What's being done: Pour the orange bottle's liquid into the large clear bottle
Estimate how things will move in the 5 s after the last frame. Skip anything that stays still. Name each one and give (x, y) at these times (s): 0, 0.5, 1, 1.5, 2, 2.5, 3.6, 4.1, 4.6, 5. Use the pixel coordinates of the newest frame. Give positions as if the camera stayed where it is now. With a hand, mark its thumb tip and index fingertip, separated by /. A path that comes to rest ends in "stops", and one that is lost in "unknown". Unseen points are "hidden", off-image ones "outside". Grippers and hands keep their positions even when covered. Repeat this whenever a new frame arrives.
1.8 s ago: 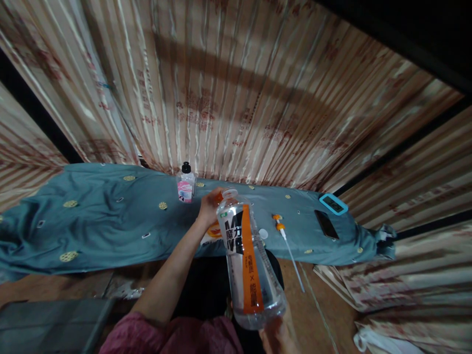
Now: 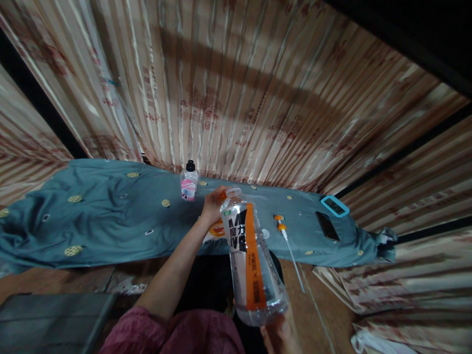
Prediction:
right hand: (281, 314)/(267, 279) (279, 316)/(272, 292) (280, 315)/(269, 284) (280, 316)/(267, 278) (278, 317)/(268, 275) (278, 318)/(274, 280) (277, 318)/(272, 278) (277, 316)/(271, 278) (274, 319)/(268, 281) (278, 317)/(270, 278)

